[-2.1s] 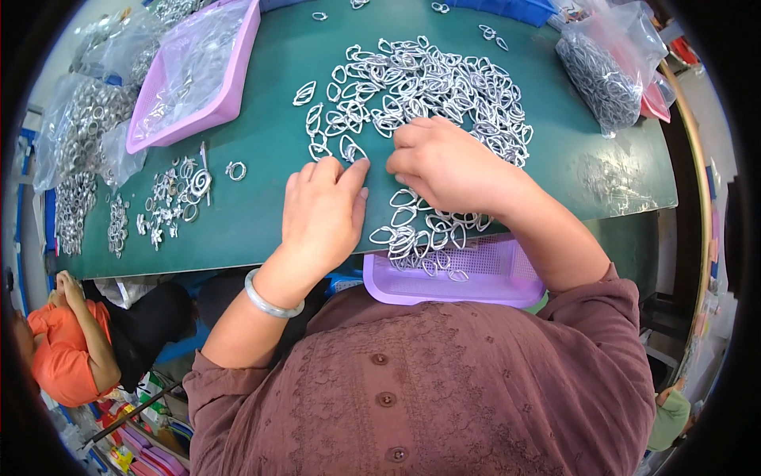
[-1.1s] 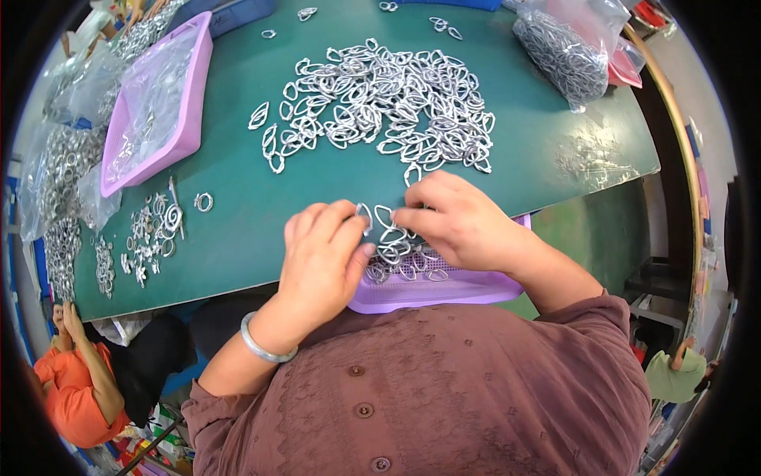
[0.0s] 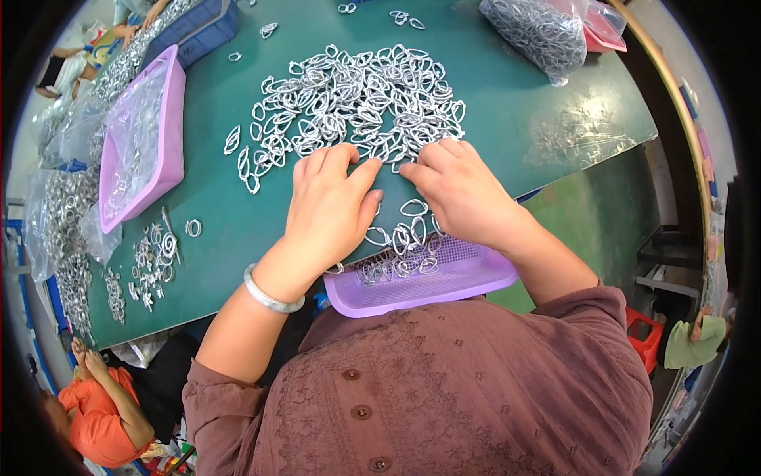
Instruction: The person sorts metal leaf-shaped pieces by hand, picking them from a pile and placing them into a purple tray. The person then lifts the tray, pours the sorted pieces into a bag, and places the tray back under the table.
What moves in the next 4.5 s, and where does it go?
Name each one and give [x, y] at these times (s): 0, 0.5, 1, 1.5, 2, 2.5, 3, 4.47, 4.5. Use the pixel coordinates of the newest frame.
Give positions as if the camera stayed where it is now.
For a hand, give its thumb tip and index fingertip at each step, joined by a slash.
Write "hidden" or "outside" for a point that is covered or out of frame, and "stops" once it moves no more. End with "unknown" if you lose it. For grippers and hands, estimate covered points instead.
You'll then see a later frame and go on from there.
silver leaf-shaped metal piece: [401, 165] [390, 210] stops
silver leaf-shaped metal piece: hidden [358, 152] [359, 163] [358, 188] [370, 188] [365, 189] [358, 183] hidden hidden
left hand: [372, 195]/[375, 166] [349, 210]/[358, 185] [345, 193]/[355, 167] [344, 205]/[355, 183] [367, 203]/[365, 185] [363, 198]/[354, 190] [353, 193]/[342, 188] [355, 172]/[358, 157] [356, 174]/[357, 161]
right hand: [427, 191]/[405, 174] [431, 182]/[403, 164] [415, 177]/[392, 158] [416, 191]/[398, 183] [414, 165]/[408, 158] [412, 192]/[411, 193] [406, 173]/[392, 163] [427, 191]/[416, 178] [428, 191]/[420, 179]

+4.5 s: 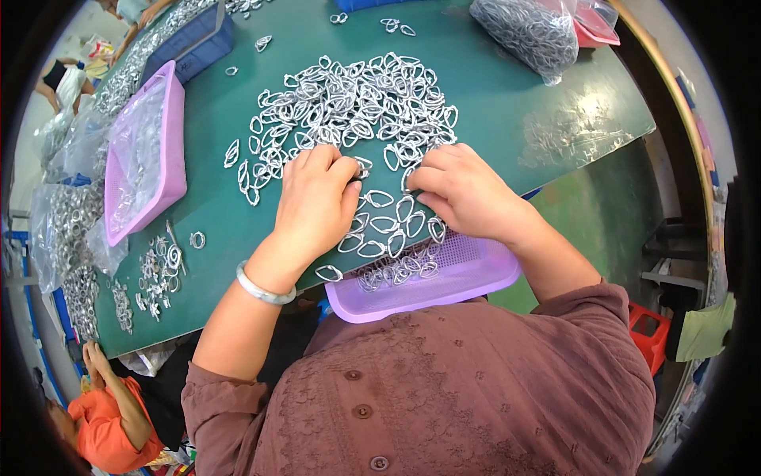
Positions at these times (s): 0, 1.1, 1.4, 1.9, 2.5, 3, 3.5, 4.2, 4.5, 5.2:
silver leaf-shaped metal piece: hidden hidden hidden hidden hidden hidden hidden [424, 158] [418, 171] [413, 180]
left hand: [352, 184]/[353, 170] [374, 198]/[377, 184] [376, 201]/[383, 183] [374, 211]/[380, 181] [407, 283]/[398, 208] [406, 188]/[410, 154] [363, 198]/[374, 176] [404, 180]/[420, 160] [396, 190]/[406, 175] [394, 215]/[402, 188]
right hand: [424, 197]/[415, 185] [437, 204]/[418, 195] [455, 197]/[443, 189] [448, 192]/[437, 181] [452, 181]/[441, 169] [446, 185]/[435, 166] [442, 174]/[432, 158] [451, 183]/[437, 168] [457, 187]/[446, 175] [461, 178]/[458, 162]

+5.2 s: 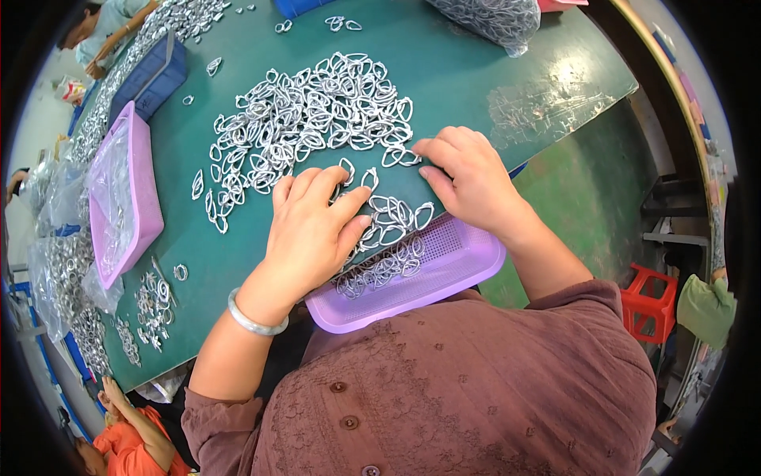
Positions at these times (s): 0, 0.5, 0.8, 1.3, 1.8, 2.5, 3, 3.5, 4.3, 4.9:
silver leaf-shaped metal piece: [408, 157] [401, 178] [392, 193] [396, 193] [396, 193] [396, 193] [396, 193] hidden hidden hidden
left hand: [360, 222]/[363, 193] [332, 218]/[334, 191] [316, 208]/[322, 178] [350, 190]/[355, 159] [345, 200]/[354, 173] [336, 189]/[340, 165] [330, 181]/[337, 163] [331, 193]/[340, 171] [345, 190]/[358, 177] [338, 172]/[354, 154]
right hand: [426, 172]/[420, 156] [415, 179]/[407, 166] [410, 201]/[403, 190] [411, 166]/[401, 154] [413, 178]/[406, 168] [412, 160]/[410, 148] [412, 180]/[404, 172] [402, 160]/[404, 159] [414, 171]/[396, 167] [405, 164]/[399, 161]

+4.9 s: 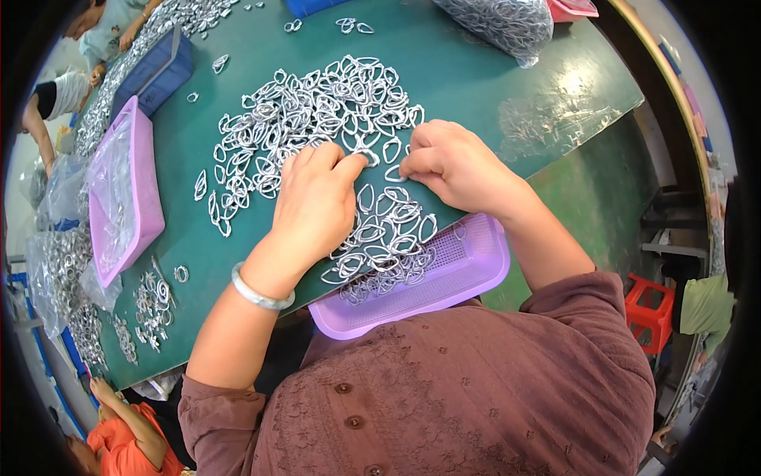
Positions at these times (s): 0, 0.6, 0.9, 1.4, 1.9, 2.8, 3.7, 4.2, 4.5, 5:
silver leaf-shaped metal piece: [366, 157] [360, 186] [362, 186] [368, 196] hidden hidden hidden hidden hidden hidden
silver leaf-shaped metal piece: hidden [421, 160] [423, 168] [404, 184] hidden hidden hidden hidden hidden hidden
left hand: [345, 178]/[362, 160] [335, 202]/[358, 188] [337, 207]/[362, 193] [329, 178]/[353, 156] [331, 188]/[357, 176] [335, 192]/[360, 176] [354, 175]/[377, 161] [350, 162]/[376, 141] [355, 157]/[384, 125] [357, 142]/[389, 114]
right hand: [414, 173]/[407, 169] [446, 158]/[428, 155] [449, 150]/[432, 143] [416, 196]/[408, 186] [396, 164]/[388, 156] [409, 155]/[398, 141] [439, 135]/[425, 131] [431, 144]/[412, 139] [426, 138]/[409, 134] [423, 111]/[427, 104]

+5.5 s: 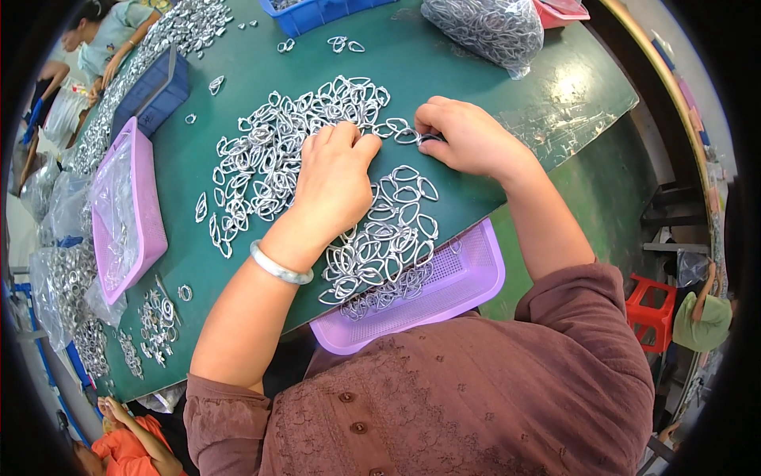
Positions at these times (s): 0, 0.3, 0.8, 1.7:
silver leaf-shaped metal piece: [427, 138] [429, 155] [426, 157] [437, 173]
left hand: [352, 161]/[378, 141] [356, 162]/[381, 135] [329, 171]/[352, 149] [335, 161]/[354, 139]
right hand: [427, 146]/[423, 130] [430, 152]/[419, 135] [419, 151]/[407, 133] [404, 147]/[393, 139]

